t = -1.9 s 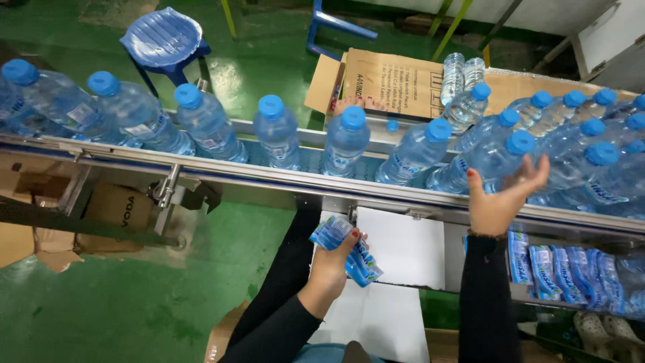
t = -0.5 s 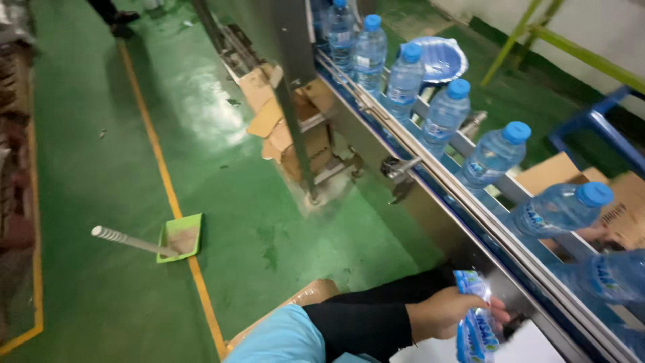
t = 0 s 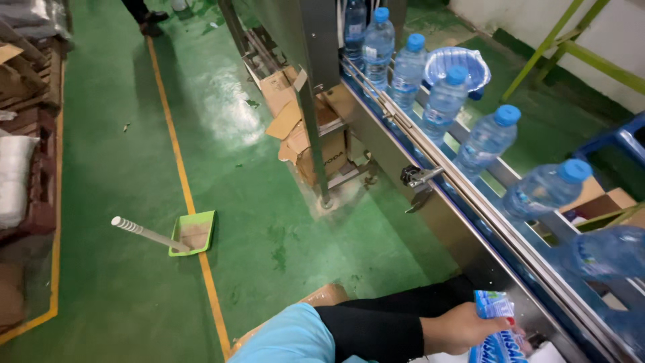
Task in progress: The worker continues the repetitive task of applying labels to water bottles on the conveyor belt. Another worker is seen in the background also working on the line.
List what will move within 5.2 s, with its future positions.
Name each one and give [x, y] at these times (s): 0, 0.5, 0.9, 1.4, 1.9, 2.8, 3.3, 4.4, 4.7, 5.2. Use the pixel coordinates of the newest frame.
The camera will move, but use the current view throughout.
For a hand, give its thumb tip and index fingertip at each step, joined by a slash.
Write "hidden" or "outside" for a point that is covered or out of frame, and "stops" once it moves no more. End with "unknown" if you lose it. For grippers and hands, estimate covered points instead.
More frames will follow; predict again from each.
bunch of blue sleeve labels: [498, 329] [425, 272] [385, 272] [380, 267] [378, 267] [304, 167] [313, 215] [388, 258] [390, 261] [373, 271]
blue sleeve label: hidden hidden [498, 248] [556, 182] [504, 152] hidden hidden hidden hidden hidden
blue sleeve label: hidden hidden hidden hidden hidden [558, 178] [425, 161] hidden hidden hidden
blue sleeve label: hidden hidden hidden hidden hidden hidden hidden [543, 185] [500, 182] hidden
left hand: [512, 326]/[517, 334] [445, 279]/[442, 276] [389, 266]/[399, 254] [389, 258]/[391, 260] [386, 257]/[392, 253] [325, 171]/[288, 133] [325, 207]/[322, 186] [400, 248]/[403, 244] [402, 253]/[405, 247] [386, 257]/[393, 254]

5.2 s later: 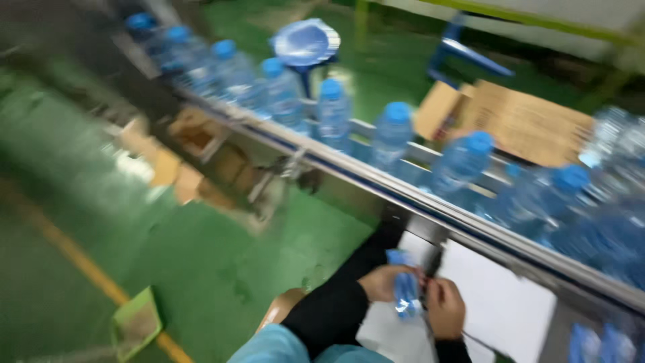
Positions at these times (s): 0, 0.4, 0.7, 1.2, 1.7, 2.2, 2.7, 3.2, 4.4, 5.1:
bunch of blue sleeve labels: [404, 285] [407, 286] [407, 279] [404, 279] [401, 283] [399, 279] [402, 282] [404, 284] [419, 294] [413, 298]
blue sleeve label: hidden hidden hidden hidden hidden [435, 272] outside [449, 135] stops
left hand: [421, 274]/[428, 273] [421, 281]/[438, 271] [420, 277]/[436, 264] [420, 275]/[428, 273] [414, 272]/[413, 270] [409, 266]/[421, 272] [410, 270]/[414, 270] [415, 279]/[421, 274] [431, 283]/[434, 282] [423, 286]/[426, 285]
right hand: [434, 285]/[431, 286] [432, 280]/[432, 281] [426, 272]/[425, 273] [426, 284]/[431, 276] [409, 290]/[415, 288] [428, 283]/[426, 283] [633, 223]/[641, 240] [493, 233]/[566, 224] [431, 307]/[435, 306] [427, 308]/[427, 308]

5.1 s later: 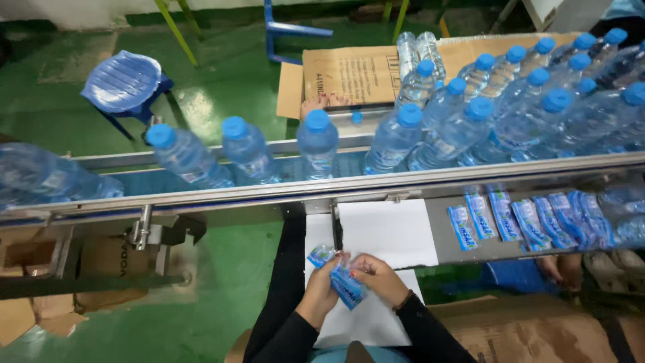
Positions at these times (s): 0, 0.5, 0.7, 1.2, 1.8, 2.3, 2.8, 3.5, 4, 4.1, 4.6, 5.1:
bunch of blue sleeve labels: [339, 276] [339, 282] [340, 283] [339, 285] [344, 287] [339, 271] [330, 267] [279, 250] [255, 254] [257, 254] [250, 243] [186, 196]
small stack of blue sleeve labels: [482, 218] [477, 218] [477, 216] [455, 222] [396, 244] hidden hidden hidden hidden hidden hidden hidden
blue sleeve label: hidden hidden hidden hidden hidden hidden hidden [328, 163] [251, 161] [243, 162] [243, 162] hidden
blue sleeve label: hidden hidden hidden hidden hidden hidden hidden hidden hidden hidden [256, 219] [201, 122]
left hand: [342, 260]/[344, 256] [338, 267]/[349, 255] [339, 268]/[350, 255] [340, 273]/[349, 260] [340, 268]/[351, 269] [344, 275]/[351, 263] [341, 257]/[339, 257] [275, 241]/[282, 228] [256, 241]/[259, 241] [258, 241]/[258, 240] [258, 229]/[252, 223] [206, 183]/[158, 173]
right hand: [352, 277]/[353, 277] [471, 220]/[488, 211] [467, 220]/[486, 211] [450, 235]/[468, 228] [397, 260]/[399, 257] [337, 294]/[351, 255] [349, 273]/[350, 268] [355, 163]/[348, 170] [249, 173]/[272, 118] [248, 181]/[279, 127] [273, 208]/[274, 210] [218, 137]/[210, 129]

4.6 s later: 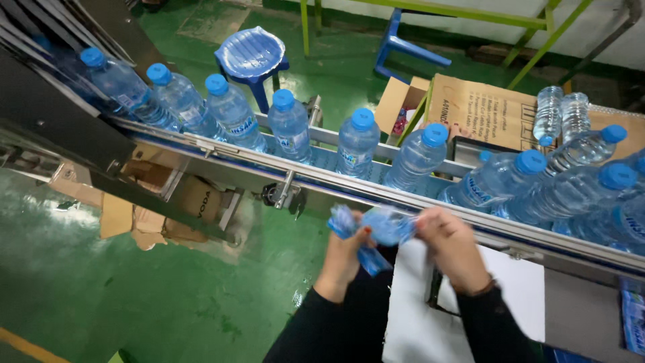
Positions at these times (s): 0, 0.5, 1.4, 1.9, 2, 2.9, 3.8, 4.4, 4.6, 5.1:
bunch of blue sleeve labels: [358, 242] [318, 177] [328, 231] [343, 237] [339, 237] [413, 266] [418, 277] [425, 285] [422, 283] [456, 303]
blue sleeve label: [388, 225] [382, 120] hidden hidden hidden hidden hidden hidden hidden hidden
blue sleeve label: hidden hidden hidden [386, 147] [379, 158] [407, 177] hidden hidden hidden hidden
blue sleeve label: hidden hidden hidden hidden hidden hidden hidden outside [630, 223] hidden
left hand: [372, 233]/[364, 224] [342, 173]/[301, 149] [334, 215]/[334, 213] [342, 222]/[348, 214] [334, 221]/[342, 211] [414, 255]/[420, 244] [431, 270]/[423, 266] [433, 274]/[432, 270] [428, 269]/[431, 263] [454, 299]/[451, 298]
right hand: [410, 221]/[409, 223] [389, 138]/[389, 129] [342, 236]/[348, 229] [377, 155]/[412, 139] [367, 165]/[412, 130] [549, 274]/[540, 273] [440, 288]/[441, 279] outside [597, 222]/outside [482, 319]/[486, 315]

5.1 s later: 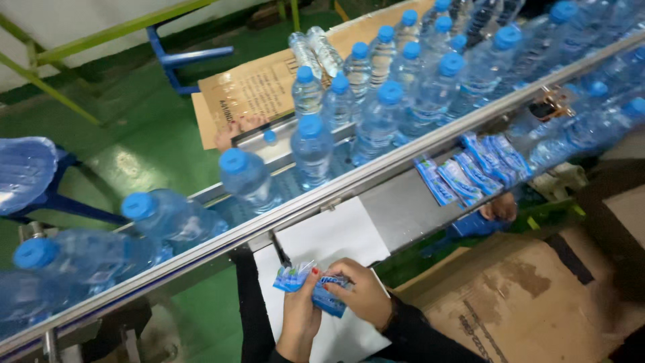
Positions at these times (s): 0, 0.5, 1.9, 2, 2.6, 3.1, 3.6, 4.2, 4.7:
bunch of blue sleeve labels: [312, 286] [307, 291] [303, 312] [305, 313] [305, 311] [316, 288] [298, 298] [307, 297] [318, 295]
pile of blue sleeve labels: [474, 169] [474, 169] [459, 172] [450, 173] [392, 203] [390, 217] stops
blue sleeve label: hidden hidden hidden hidden hidden hidden [500, 56] [410, 93] [356, 143]
left hand: [318, 277]/[316, 277] [303, 277]/[310, 269] [298, 297]/[304, 288] [301, 297]/[308, 289] [302, 296]/[309, 289] [323, 269]/[317, 270] [289, 281]/[298, 270] [299, 280]/[308, 268] [315, 279]/[320, 272]
right hand: [327, 289]/[329, 282] [554, 74]/[538, 83] [468, 154]/[487, 146] [452, 162]/[471, 151] [393, 200]/[416, 184] [337, 284]/[338, 285] [519, 54]/[515, 64] [410, 96]/[432, 70] [370, 154]/[434, 117]

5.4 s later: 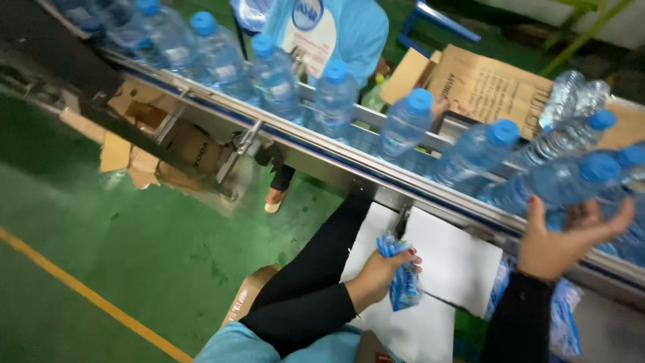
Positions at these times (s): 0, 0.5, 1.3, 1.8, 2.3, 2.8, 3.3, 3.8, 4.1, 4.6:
bunch of blue sleeve labels: [400, 272] [400, 264] [398, 271] [405, 259] [417, 272] [414, 269] [420, 272] [422, 278] [418, 274] [412, 268]
blue sleeve label: hidden hidden [559, 206] [491, 191] [491, 191] hidden hidden hidden hidden hidden
blue sleeve label: hidden hidden hidden hidden hidden hidden hidden outside outside [605, 223]
left hand: [415, 256]/[414, 257] [418, 261]/[412, 255] [408, 256]/[414, 255] [420, 252]/[418, 250] [429, 259]/[431, 257] [428, 259]/[426, 257] [439, 274]/[436, 269] [437, 270]/[438, 264] [433, 264]/[432, 263] [435, 267]/[426, 263]
right hand: [537, 202]/[625, 206] [423, 279]/[422, 279] [546, 197]/outside [424, 276]/[428, 271] outside [586, 269]/[600, 274] [434, 295]/[438, 287] outside outside [429, 288]/[428, 287]

